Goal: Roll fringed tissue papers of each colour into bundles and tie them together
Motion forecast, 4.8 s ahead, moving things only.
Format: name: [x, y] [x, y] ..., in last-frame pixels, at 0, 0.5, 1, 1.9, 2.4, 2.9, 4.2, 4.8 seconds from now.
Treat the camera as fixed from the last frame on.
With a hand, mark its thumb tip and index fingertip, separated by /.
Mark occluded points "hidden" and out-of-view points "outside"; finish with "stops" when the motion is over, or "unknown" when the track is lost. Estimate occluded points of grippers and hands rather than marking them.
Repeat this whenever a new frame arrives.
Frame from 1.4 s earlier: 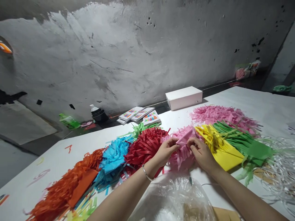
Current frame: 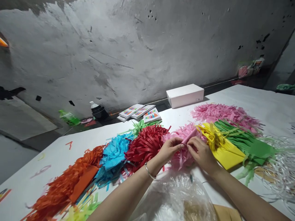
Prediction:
left hand: [186, 146]/[185, 143] [185, 144]/[184, 142] [184, 142]/[183, 142] [188, 150]/[184, 145] [188, 149]/[185, 144] [187, 148]/[185, 144] [189, 145]/[186, 150] [187, 143]/[189, 141]
right hand: [189, 144]/[187, 146] [187, 149]/[187, 147] [187, 151]/[186, 148] [189, 147]/[188, 149] [188, 147]/[189, 150] [192, 148]/[193, 150] [192, 144]/[186, 142] [196, 145]/[192, 144]

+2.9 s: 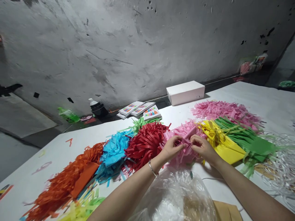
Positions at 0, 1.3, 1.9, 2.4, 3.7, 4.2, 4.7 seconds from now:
stack of pink fringed tissue papers: [183, 142] [185, 143] [185, 142] [186, 142] hidden [194, 148] [194, 148]
pink fringed tissue sheet: hidden hidden hidden hidden [253, 120] [217, 131] [208, 155]
left hand: [187, 145]/[186, 141] [189, 142]/[186, 147] [187, 140]/[189, 139] [188, 143]/[191, 140] unknown
right hand: [192, 146]/[193, 147] [192, 141]/[186, 140] [196, 142]/[192, 142] [202, 137]/[200, 133] [273, 112]/[276, 110] [231, 118]/[228, 117] [218, 137]/[206, 130]

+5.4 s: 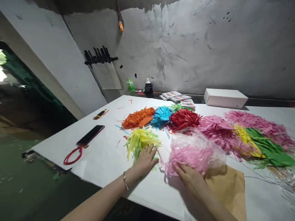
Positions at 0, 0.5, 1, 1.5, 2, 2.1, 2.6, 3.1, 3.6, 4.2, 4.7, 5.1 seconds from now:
pink fringed tissue sheet: [189, 160] [181, 173] [173, 178] [176, 182] [170, 181] [170, 182] [170, 182] stops
left hand: [158, 158]/[158, 148] [175, 210]/[179, 184] [171, 210]/[176, 185] [162, 191]/[171, 186] [164, 203]/[168, 198] [164, 202]/[167, 199] [163, 196]/[165, 196] [162, 194]/[164, 196] [162, 193]/[164, 196] [162, 194]/[164, 197] [163, 197]/[164, 200] [162, 191]/[162, 197]
right hand: [184, 174]/[173, 166] [175, 195]/[169, 185] [175, 201]/[170, 188] [188, 197]/[184, 187] [177, 200]/[173, 195] [177, 201]/[173, 195] [179, 203]/[174, 198] [181, 205]/[176, 202] [183, 205]/[178, 203] [184, 205]/[179, 203] [184, 205]/[179, 204] [182, 206]/[178, 198]

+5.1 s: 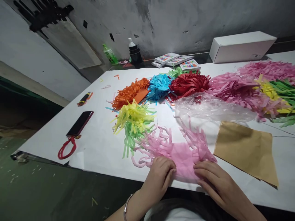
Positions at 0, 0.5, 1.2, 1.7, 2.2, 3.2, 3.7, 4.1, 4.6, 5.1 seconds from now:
pink fringed tissue sheet: [183, 160] [179, 158] [184, 162] [184, 158] [190, 157] [188, 153] [183, 153] [184, 153] [181, 150] [184, 149]
left hand: [174, 168]/[175, 174] [172, 171]/[175, 174] [176, 174]/[187, 170] [181, 179]/[192, 173] [181, 169]/[192, 164] [178, 151]/[177, 153] [167, 151]/[171, 151] [172, 152]/[178, 148] [157, 144]/[166, 136] [176, 155]/[184, 152]
right hand: [200, 180]/[195, 173] [191, 170]/[182, 165] [214, 169]/[204, 155] [206, 161]/[198, 142] [213, 174]/[207, 156] [198, 148]/[198, 150] [194, 161]/[188, 160] [198, 161]/[191, 162] [194, 159]/[190, 163] [193, 158]/[192, 165]

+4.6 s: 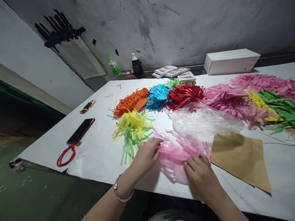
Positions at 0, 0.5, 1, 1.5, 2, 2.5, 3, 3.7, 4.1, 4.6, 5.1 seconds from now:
pink fringed tissue sheet: [178, 157] [181, 156] [180, 159] [178, 162] [177, 161] [179, 164] [180, 164] [179, 161] [181, 161] [179, 160] [176, 164]
left hand: [155, 151]/[163, 143] [173, 162]/[180, 159] [175, 166]/[178, 169] [168, 161]/[169, 165] [171, 161]/[170, 160] [173, 165]/[173, 170] [172, 162]/[171, 165] [177, 166]/[178, 170] [178, 170]/[179, 171] [174, 166]/[180, 166] [173, 171]/[172, 174]
right hand: [190, 166]/[186, 170] [189, 165]/[188, 172] [189, 168]/[183, 168] [189, 160]/[188, 167] [184, 168]/[180, 169] [189, 170]/[184, 173] [191, 167]/[189, 172] [184, 169]/[181, 173] [190, 174]/[183, 171] [190, 173]/[182, 172] [187, 174]/[182, 176]

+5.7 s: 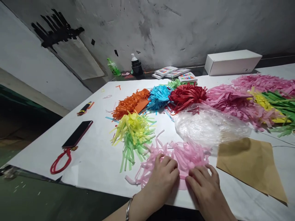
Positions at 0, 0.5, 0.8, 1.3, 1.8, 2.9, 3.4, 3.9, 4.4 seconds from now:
pink fringed tissue sheet: [182, 168] [181, 162] [184, 161] [204, 161] [212, 173] [186, 143] [185, 141] [211, 135] [211, 135]
clear plastic bag: [211, 125] [211, 125] [211, 125] [211, 125] [211, 125] [211, 125] [211, 125] [207, 126] [205, 130]
left hand: [178, 173]/[177, 176] [183, 176]/[181, 180] [186, 190]/[186, 176] [181, 176]/[180, 158] [192, 182]/[193, 180] [211, 146]/[208, 151] [210, 149]/[208, 153] [211, 143]/[210, 141] [197, 127]/[198, 130]
right hand: [191, 178]/[186, 181] [188, 175]/[183, 178] [198, 168]/[195, 167] [267, 162]/[263, 161] [253, 180]/[242, 171] [208, 150]/[204, 141] unknown

